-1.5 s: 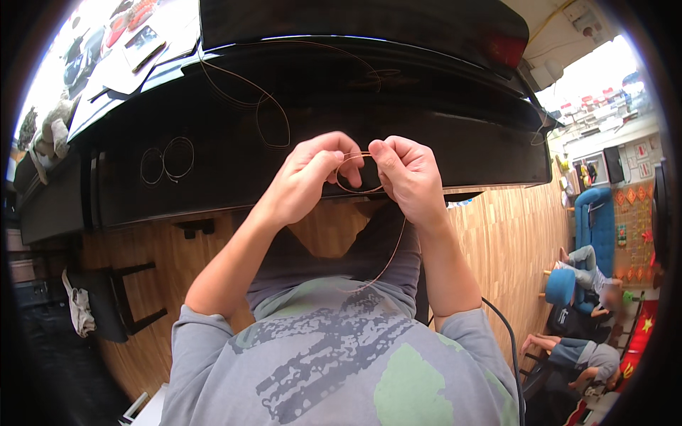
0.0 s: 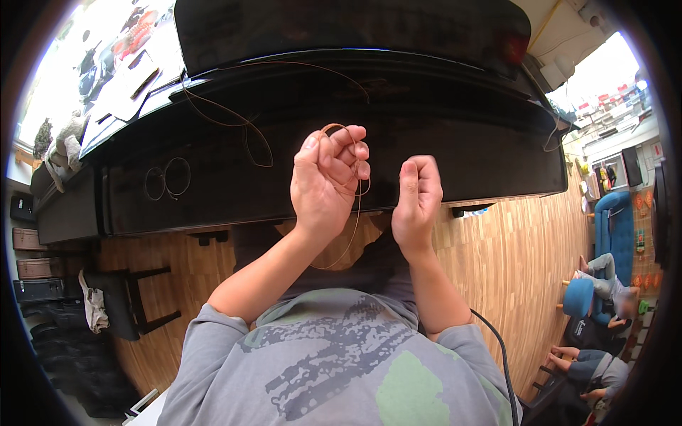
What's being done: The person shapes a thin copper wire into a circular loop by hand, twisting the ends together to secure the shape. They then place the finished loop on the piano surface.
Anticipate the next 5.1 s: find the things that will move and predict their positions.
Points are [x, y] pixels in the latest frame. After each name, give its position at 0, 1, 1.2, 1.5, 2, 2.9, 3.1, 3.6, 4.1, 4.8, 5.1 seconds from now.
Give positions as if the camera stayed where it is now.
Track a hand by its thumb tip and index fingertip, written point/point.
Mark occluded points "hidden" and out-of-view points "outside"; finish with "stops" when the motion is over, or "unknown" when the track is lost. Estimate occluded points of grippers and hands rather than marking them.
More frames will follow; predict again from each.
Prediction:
thin copper wire coil: [343, 158] [385, 157] [403, 151] [400, 152] [383, 154] [364, 158] [354, 161] [358, 146] [368, 151] [362, 174] [360, 164]
left hand: [311, 137]/[327, 164] [350, 147]/[374, 158] [308, 153]/[327, 154] [339, 179]/[367, 179] [355, 172]/[377, 157] [365, 171]/[364, 170] [339, 157]/[342, 128] [315, 133]/[331, 126] [332, 156]/[345, 159] [361, 159]/[366, 169] [329, 129]/[331, 164]
right hand: [401, 165]/[400, 175] [413, 148]/[398, 173] [435, 144]/[418, 170] [434, 145]/[415, 169] [411, 145]/[388, 156] [378, 152]/[371, 141] [382, 149]/[360, 163] [382, 153]/[364, 145] [392, 146]/[376, 142] [374, 164]/[367, 156] [381, 156]/[369, 156]

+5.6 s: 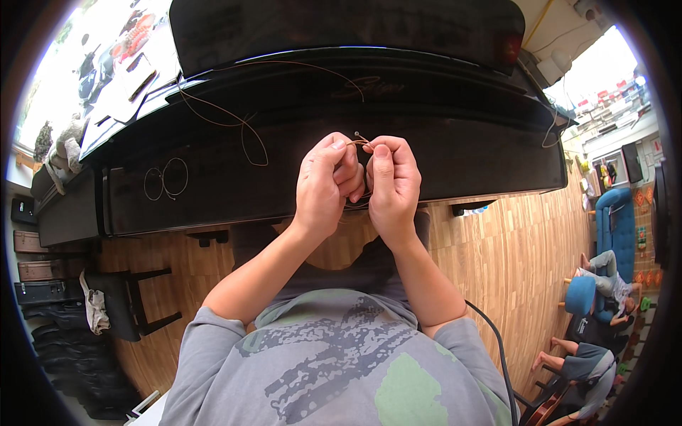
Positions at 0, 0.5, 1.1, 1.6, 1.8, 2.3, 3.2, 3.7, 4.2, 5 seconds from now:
thin copper wire coil: [360, 170] [370, 169] [355, 154] [364, 153] [360, 145] [362, 149] [368, 156] [387, 145] [380, 141] [377, 149]
left hand: [339, 140]/[342, 164] [349, 141]/[357, 163] [324, 133]/[333, 145] [331, 120]/[335, 150] [326, 110]/[325, 141] [324, 118]/[325, 148] [357, 119]/[372, 133] [352, 145]/[371, 136] [363, 151]/[364, 145] [362, 176]/[365, 165]
right hand: [381, 148]/[366, 148] [422, 128]/[408, 133] [384, 147]/[378, 148] [408, 137]/[397, 141] [409, 136]/[396, 139] [416, 126]/[401, 138] [393, 123]/[409, 133] [422, 114]/[434, 137] [422, 118]/[434, 147] [418, 118]/[430, 148]

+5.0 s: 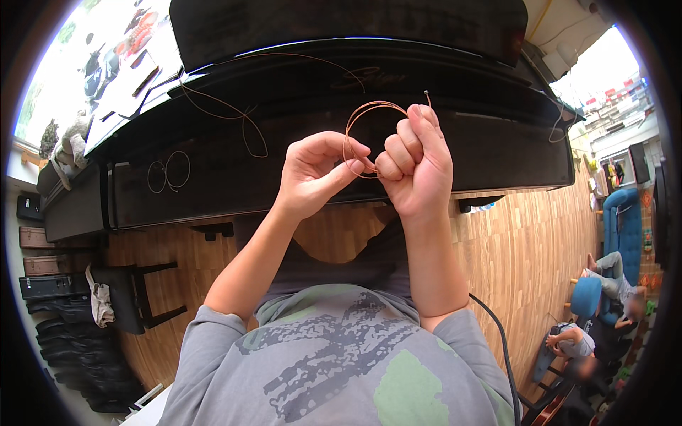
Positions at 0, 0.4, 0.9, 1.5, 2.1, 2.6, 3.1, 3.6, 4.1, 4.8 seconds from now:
thin copper wire coil: [376, 138] [378, 139] [377, 140] [386, 137] [367, 153] [352, 140] [350, 139] [354, 150] [355, 151] [360, 158]
left hand: [361, 166]/[364, 155] [362, 158]/[365, 138] [361, 154]/[365, 145] [354, 174]/[354, 139] [348, 114]/[334, 145] [326, 102]/[313, 126] [325, 103]/[309, 129] [351, 114]/[332, 142] [345, 108]/[334, 133] [352, 117]/[368, 127]
right hand: [417, 107]/[430, 137] [422, 116]/[435, 145] [426, 118]/[434, 148] [425, 108]/[438, 136] [412, 112]/[400, 123] [389, 138]/[381, 133] [384, 138]/[379, 135] [372, 142]/[359, 127] [375, 141]/[362, 115] [381, 132]/[371, 123]

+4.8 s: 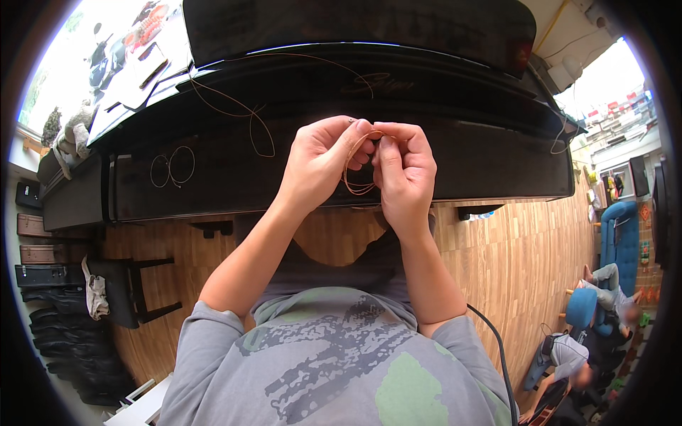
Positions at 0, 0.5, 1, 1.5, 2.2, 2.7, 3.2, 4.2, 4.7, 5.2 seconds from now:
thin copper wire coil: [367, 162] [355, 151] [352, 150] [349, 151] [348, 156] [347, 152] [351, 145] [350, 164] [359, 157] [355, 151]
left hand: [362, 121]/[376, 132] [351, 117]/[363, 120] [347, 111]/[358, 111] [338, 107]/[349, 113] [345, 113]/[350, 115] [351, 116]/[354, 121] [340, 107]/[354, 119] [344, 129]/[337, 158] [342, 130]/[336, 161] [331, 128]/[327, 160]
right hand: [389, 137]/[379, 128] [377, 137]/[370, 133] [374, 148]/[359, 147] [376, 142]/[372, 165] [374, 139]/[372, 167] [361, 145]/[365, 177] [385, 128]/[384, 172] [371, 140]/[358, 154] [402, 128]/[389, 134] [415, 125]/[397, 130]

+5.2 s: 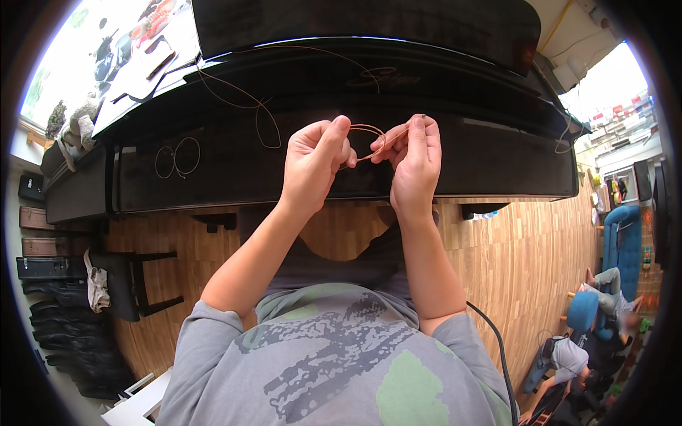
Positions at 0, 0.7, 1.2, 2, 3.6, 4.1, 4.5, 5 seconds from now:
left hand: [338, 119]/[334, 151] [342, 111]/[353, 131] [347, 126]/[353, 132] [361, 133]/[362, 144] [355, 119]/[357, 124] [343, 141]/[354, 143] [337, 110]/[349, 103] [336, 114]/[346, 145]
right hand: [421, 118]/[404, 123] [370, 147]/[362, 127] [380, 139]/[379, 130] [392, 121]/[385, 133] [393, 118]/[404, 131] [393, 117]/[404, 130] [399, 113]/[409, 131] [397, 106]/[415, 121]

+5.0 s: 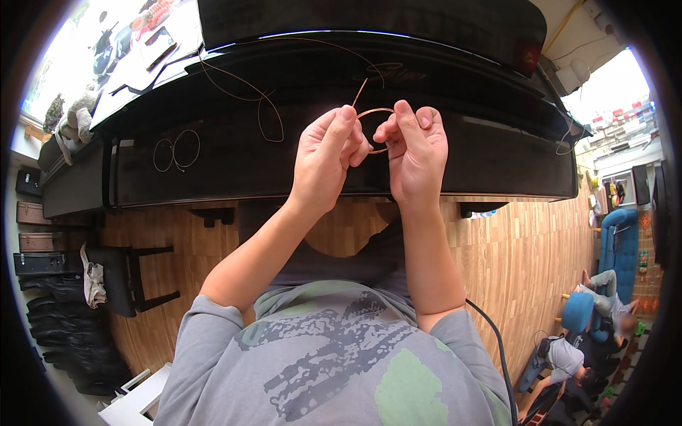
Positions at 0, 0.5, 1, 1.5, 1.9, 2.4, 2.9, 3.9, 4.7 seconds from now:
thin copper wire coil: [372, 131] [367, 132] [352, 124] [361, 135] [363, 145] [358, 139] [357, 133] [368, 146] [371, 151]
left hand: [343, 108]/[352, 141] [353, 100]/[341, 127] [332, 88]/[323, 110] [348, 105]/[347, 136] [358, 115]/[344, 144] [334, 98]/[342, 114] [346, 117]/[342, 105] [359, 128]/[358, 124] [363, 119]/[370, 132]
right hand: [404, 102]/[421, 118] [411, 109]/[413, 123] [383, 130]/[370, 105] [380, 127]/[389, 116] [388, 125]/[378, 128] [380, 130]/[370, 121] [389, 120]/[383, 109] [388, 118]/[405, 131] [387, 125]/[409, 148]

